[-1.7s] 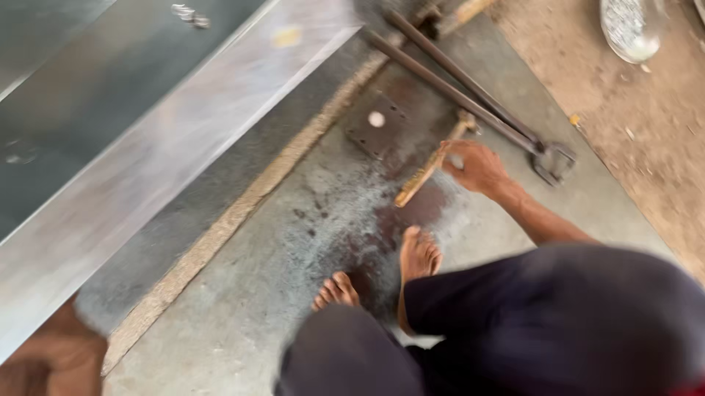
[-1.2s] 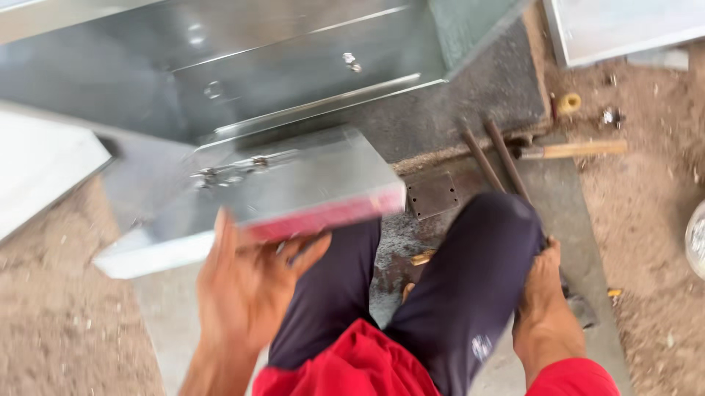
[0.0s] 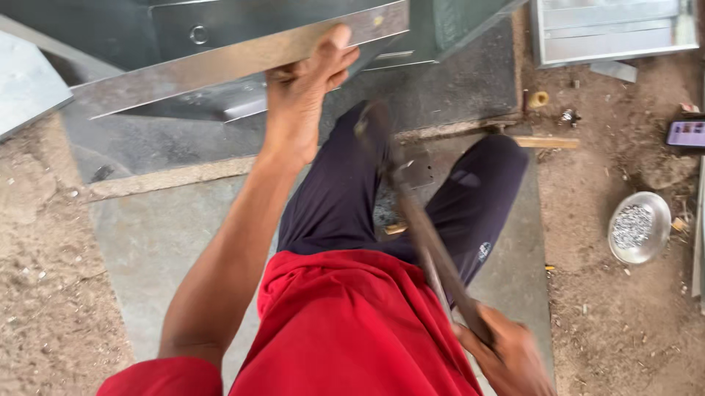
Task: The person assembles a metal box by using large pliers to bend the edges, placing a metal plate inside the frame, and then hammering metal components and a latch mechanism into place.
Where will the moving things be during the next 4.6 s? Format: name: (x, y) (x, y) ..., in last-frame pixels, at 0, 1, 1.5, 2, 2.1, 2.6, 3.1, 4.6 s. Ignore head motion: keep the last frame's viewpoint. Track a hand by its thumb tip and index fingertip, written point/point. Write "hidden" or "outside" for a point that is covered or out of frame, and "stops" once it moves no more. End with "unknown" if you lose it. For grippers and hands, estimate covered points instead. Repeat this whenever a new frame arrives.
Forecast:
large iron pliers: (424, 231) (417, 190) (420, 195) (403, 278) (403, 278) (397, 248) (420, 260) (413, 188)
metal door panel with sliding latch: (242, 77) (242, 80) (245, 84) (272, 53) (255, 65) (430, 127) (428, 31) (430, 43)
left hand: (336, 47)/(337, 34) (329, 48)/(354, 39) (343, 44)/(352, 32) outside outside (305, 119)/(311, 117) (310, 21)/(342, 18) (316, 36)/(339, 32)
right hand: (456, 327)/(463, 310) (435, 307)/(444, 295) (433, 298)/(440, 269) (443, 147)/(510, 103) (425, 86)/(477, 45) (383, 275)/(400, 266) (433, 334)/(444, 319) (411, 288)/(418, 246)

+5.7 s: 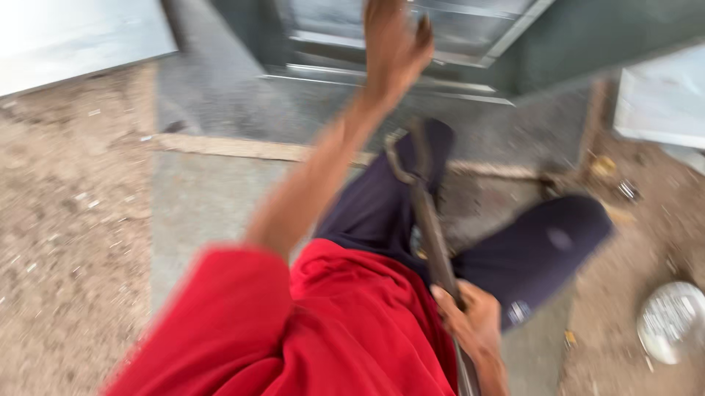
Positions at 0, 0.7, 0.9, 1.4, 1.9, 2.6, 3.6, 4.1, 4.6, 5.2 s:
large iron pliers: (430, 231) (468, 233) (464, 228) (446, 234) (484, 269) (524, 235) (507, 222) (513, 290) (526, 327) (462, 278)
metal door panel with bolt holes: (72, 38) (83, 48) (45, 38) (217, 151) (383, 86) (380, 81) (371, 65) (394, 41) (448, 170) (545, 89)
right hand: (436, 289)/(440, 300) (489, 279)/(491, 283) (486, 277)/(487, 282) (461, 278)/(466, 292) (477, 341)/(492, 318) (495, 353)/(527, 338) (476, 303)/(481, 287) (494, 332)/(520, 304) (509, 168)/(540, 149) (473, 378)/(477, 373)

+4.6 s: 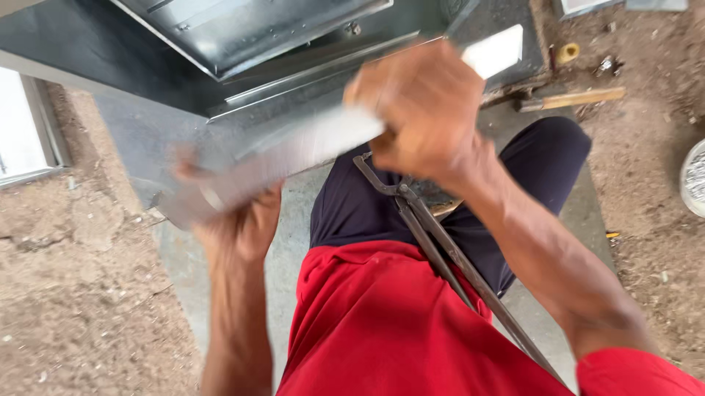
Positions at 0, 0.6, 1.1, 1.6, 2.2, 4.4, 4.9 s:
large iron pliers: (441, 247) (446, 226) (433, 149) (428, 152) (418, 150) hidden hidden
sheet-metal box with rings inside: (242, 44) (242, 44) (242, 44) (242, 44) (242, 44) outside outside
metal door panel with bolt holes: (331, 137) (402, 21) (403, 12) (406, 16) (403, 15) hidden hidden
left hand: (180, 161)/(241, 134) (275, 55)/(308, 41) (267, 29)/(294, 20) (285, 38)/(296, 28) (294, 64)/(309, 55) outside outside
right hand: (370, 112)/(369, 84) (486, 314)/(491, 308) (499, 307)/(504, 290) (464, 274)/(464, 256) (441, 264)/(441, 228) outside unknown

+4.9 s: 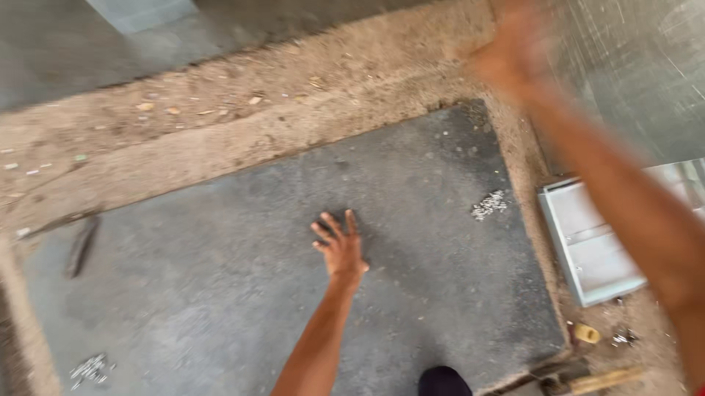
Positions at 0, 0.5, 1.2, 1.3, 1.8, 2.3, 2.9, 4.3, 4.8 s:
open sheet-metal box: (633, 77) (633, 121) outside outside (307, 339) (303, 299) (308, 316) (336, 290) (336, 290)
left hand: (369, 265)/(349, 209) (372, 260)/(352, 203) outside outside outside outside outside (325, 194)/(318, 144) (123, 234)/(105, 202)

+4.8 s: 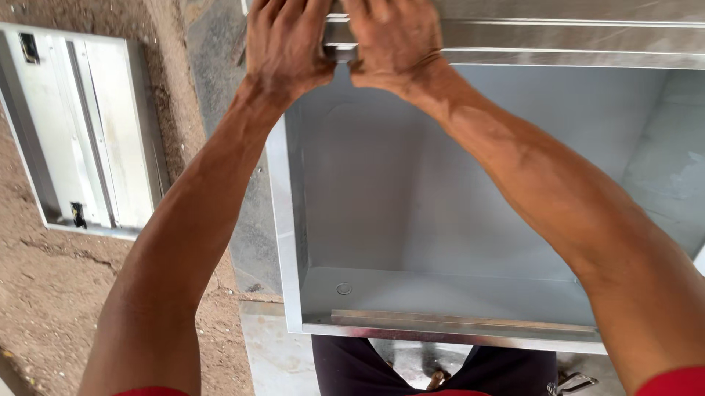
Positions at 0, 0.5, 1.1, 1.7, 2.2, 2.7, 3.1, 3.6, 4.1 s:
metal door panel with black fittings: (77, 132) (77, 132) (77, 132) (77, 132) (109, 161) (99, 274) (278, 287) outside outside
left hand: (321, 50)/outside (407, 203)/(405, 184) (476, 332)/(461, 334) (445, 344)/(446, 336) (180, 219)/(143, 208) outside (286, 377)/(289, 381) outside outside
right hand: (367, 51)/outside (423, 231)/(429, 220) (489, 352)/(495, 356) (458, 351)/(453, 335) (332, 336)/(356, 343) (317, 395)/(327, 358) outside outside outside

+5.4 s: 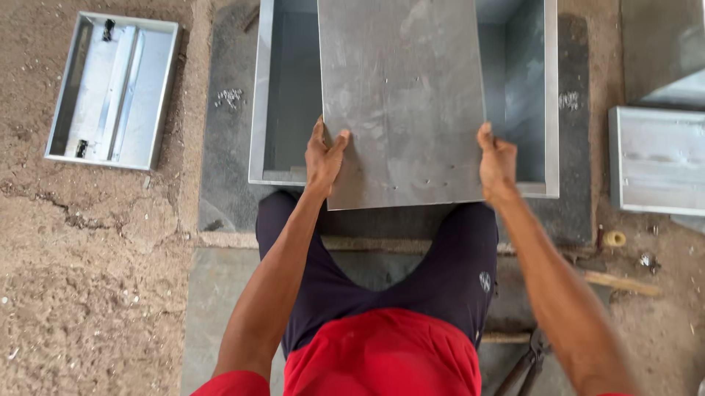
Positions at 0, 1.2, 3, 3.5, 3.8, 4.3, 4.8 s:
small wooden-handled hammer: (507, 337) (507, 337) (513, 195) (279, 209) (278, 189) (499, 105) (425, 108)
metal door panel with black fittings: (402, 93) (364, 88) (397, 104) (397, 104) (397, 104) (397, 104) (331, 82)
left hand: (349, 130)/(324, 112) (280, 145)/(268, 125) (258, 109)/(251, 98) unknown
right hand: (484, 125)/(494, 159) (437, 114)/(438, 126) (487, 242)/(496, 212) (312, 182)/(279, 192) (307, 181)/(279, 186) (466, 124)/(482, 123) (398, 127)/(414, 120)

